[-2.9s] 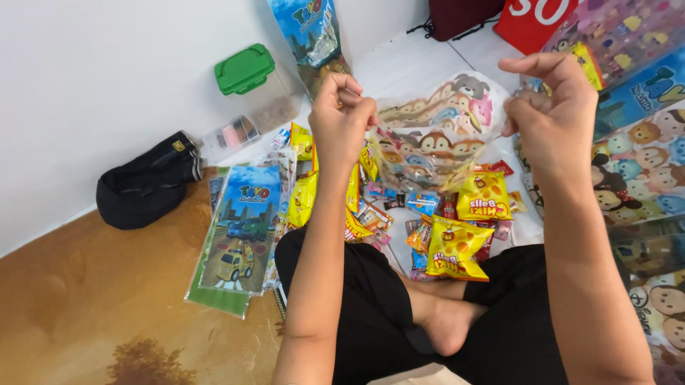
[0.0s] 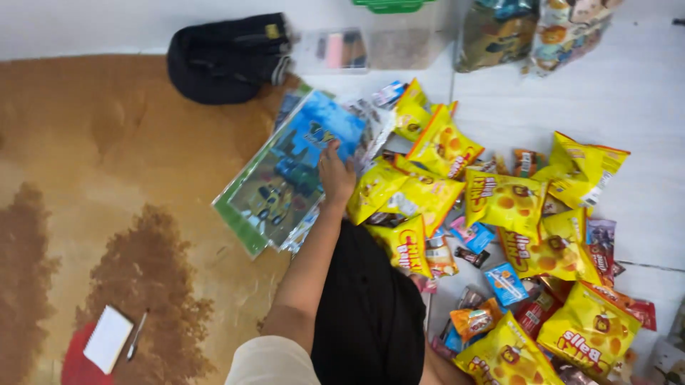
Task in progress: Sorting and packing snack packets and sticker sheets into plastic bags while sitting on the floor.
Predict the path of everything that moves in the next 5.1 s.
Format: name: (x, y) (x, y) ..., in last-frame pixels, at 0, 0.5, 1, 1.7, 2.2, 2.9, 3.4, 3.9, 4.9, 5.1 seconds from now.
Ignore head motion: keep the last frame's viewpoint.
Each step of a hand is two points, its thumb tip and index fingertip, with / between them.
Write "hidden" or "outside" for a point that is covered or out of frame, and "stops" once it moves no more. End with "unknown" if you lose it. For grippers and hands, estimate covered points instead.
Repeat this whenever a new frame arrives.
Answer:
blue Tayo plastic bag: (298, 169) (287, 170) (379, 217) (514, 323) outside outside outside outside (524, 341) (535, 338)
left hand: (353, 160)/(342, 141) (336, 156)/(333, 155) (419, 239)/(422, 246) (452, 302)/(457, 278) (444, 366)/(445, 363) (471, 362)/(482, 356) (449, 375)/(470, 376) (438, 366)/(435, 301) (458, 332)/(465, 294) (472, 333)/(476, 329)

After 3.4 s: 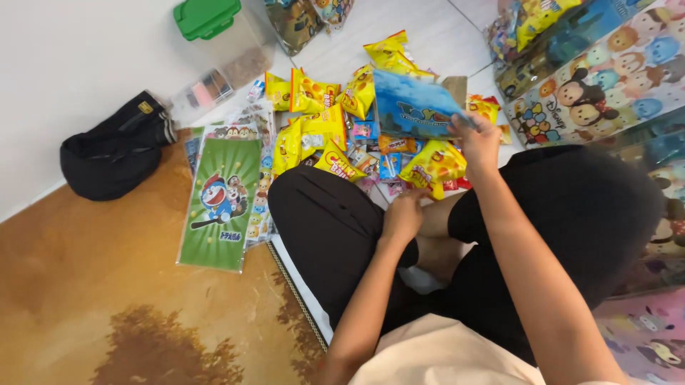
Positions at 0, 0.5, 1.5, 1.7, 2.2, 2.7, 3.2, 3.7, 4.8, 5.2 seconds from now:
blue Tayo plastic bag: (420, 107) (418, 114) (393, 114) (393, 110) (364, 85) (361, 82) (356, 86) (383, 98) (385, 109) (381, 106)
pink and blue milk carton: hidden hidden hidden hidden hidden hidden (386, 165) (424, 126) (378, 147) (370, 136)
yellow Chiki Balls packet: (435, 167) (435, 167) (435, 167) (435, 167) (400, 156) (392, 140) stops
left hand: (416, 201)/(427, 191) (376, 156)/(343, 120) (380, 142)/(362, 114) (382, 130)/(385, 129) (308, 119)/(309, 95) (313, 119)/(323, 100) (313, 125)/(319, 101) (356, 145)/(369, 120) (350, 149)/(358, 123) (357, 148)/(362, 124)
right hand: (453, 118)/(455, 116) (443, 137)/(444, 125) (418, 146)/(422, 134) (416, 144)/(420, 130) (404, 160)/(408, 152) (368, 158)/(368, 157) (376, 178)/(390, 144) (421, 136)/(429, 112) (382, 150)/(372, 142) (408, 109)/(395, 104)

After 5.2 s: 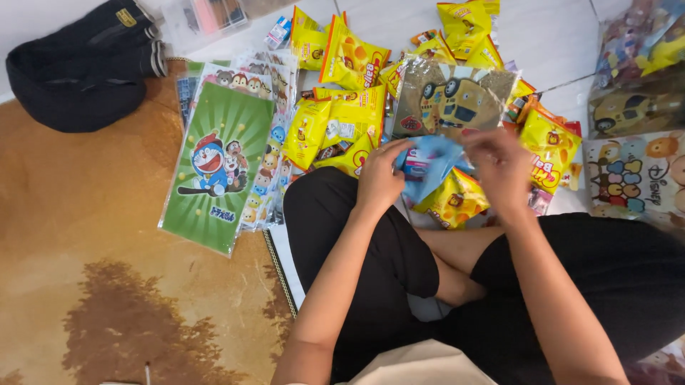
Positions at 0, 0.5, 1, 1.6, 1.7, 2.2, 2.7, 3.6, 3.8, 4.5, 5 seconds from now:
red snack packet: hidden (501, 157) (504, 137) (429, 143) (399, 145) (433, 157) (417, 172) (426, 166) (424, 166) (419, 169) (424, 164)
slim orange-brown snack bar: hidden hidden hidden hidden hidden hidden hidden hidden (526, 128) (443, 166) (434, 173)
yellow Chiki Balls packet: (550, 148) (559, 154) (560, 161) stops
right hand: (481, 150)/(467, 142) (503, 158)/(504, 159) (490, 161)/(515, 158) (447, 143)/(423, 141) (412, 131)/(399, 140) (433, 166)/(442, 153) (420, 173)/(416, 166) (502, 147)/(511, 136) (531, 137)/(537, 127) (448, 164)/(444, 166) (529, 104)/(536, 90)

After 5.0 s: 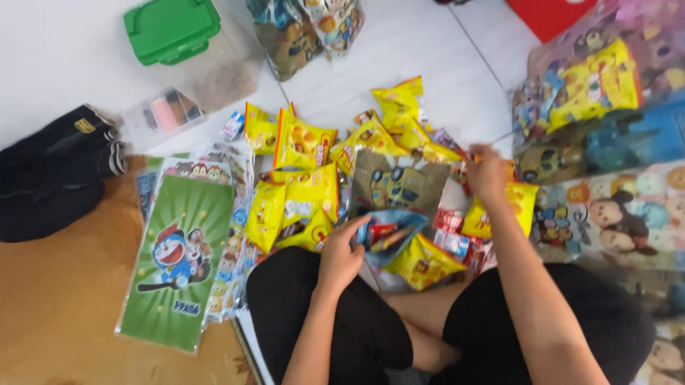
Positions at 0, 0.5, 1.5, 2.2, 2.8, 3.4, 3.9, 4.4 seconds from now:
slim orange-brown snack bar: (391, 240) (393, 243) (389, 249) (392, 242) (384, 244) (381, 246) (380, 247) (378, 251)
yellow Chiki Balls packet: (424, 263) (424, 263) (424, 263) (424, 263) (424, 263) (424, 263) (424, 263) (405, 266)
left hand: (359, 245)/(372, 214) (359, 242)/(373, 211) (358, 245)/(369, 216) (357, 234)/(361, 205) (357, 234)/(363, 205) stops
right hand: (468, 160)/(471, 148) (452, 192)/(464, 175) (397, 233)/(397, 233) (383, 277)/(375, 255) (382, 276)/(367, 255) (380, 270)/(383, 265) (426, 215)/(427, 209) (417, 282)/(424, 249)

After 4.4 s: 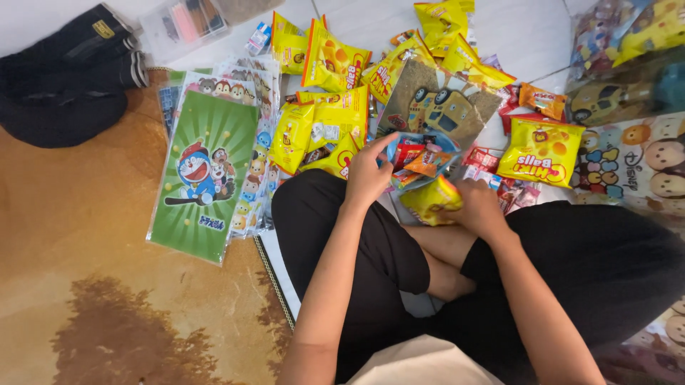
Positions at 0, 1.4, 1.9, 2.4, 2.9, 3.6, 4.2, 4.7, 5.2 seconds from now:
blue Tayo plastic bag: (431, 120) (432, 106) (434, 111) (421, 121) (435, 95) (454, 110) (475, 98) outside outside
yellow Chiki Balls packet: (431, 200) (425, 162) (440, 159) (430, 135) (459, 69) hidden hidden hidden hidden
left hand: (388, 165)/(399, 134) (386, 162)/(393, 134) (388, 167)/(397, 137) (368, 150)/(367, 123) (350, 77)/(338, 22) (423, 129)/(364, 23) (436, 103)/(423, 110) outside outside
right hand: (440, 219)/(451, 186) (445, 191)/(448, 121) (465, 163)/(473, 146) (483, 132)/(484, 130) (571, 47)/(578, 53) (632, 49)/(633, 64) outside (576, 175)/(577, 159) (579, 173)/(588, 153)

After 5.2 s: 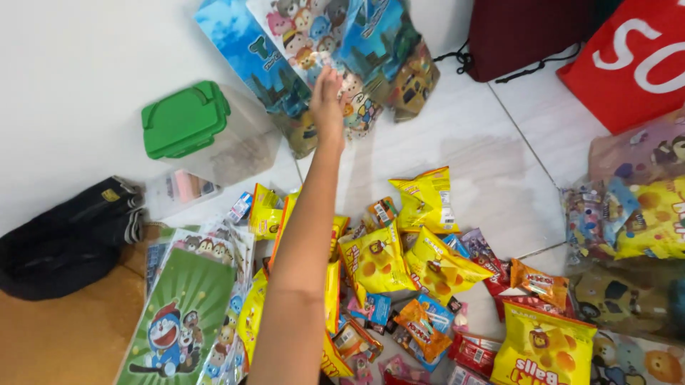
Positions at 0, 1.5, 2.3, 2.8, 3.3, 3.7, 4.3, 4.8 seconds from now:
Disney Tsum Tsum plastic bag: (319, 56) (330, 142) (330, 142) (330, 142) (330, 142) hidden hidden hidden
green Doraemon plastic bag: (174, 329) (173, 347) outside (389, 369) (405, 358) (403, 352) (410, 347) (402, 352)
pink and blue milk carton: (467, 378) (467, 378) (467, 378) (467, 378) (467, 378) (467, 378) (483, 367) (498, 358)
left hand: (331, 79)/(329, 70) (208, 329)/(209, 322) outside (336, 358)/(335, 340) outside outside outside outside/(353, 372)
right hand: (600, 382)/(607, 356) outside outside outside outside outside outside/(457, 374) (479, 374)/(522, 362)

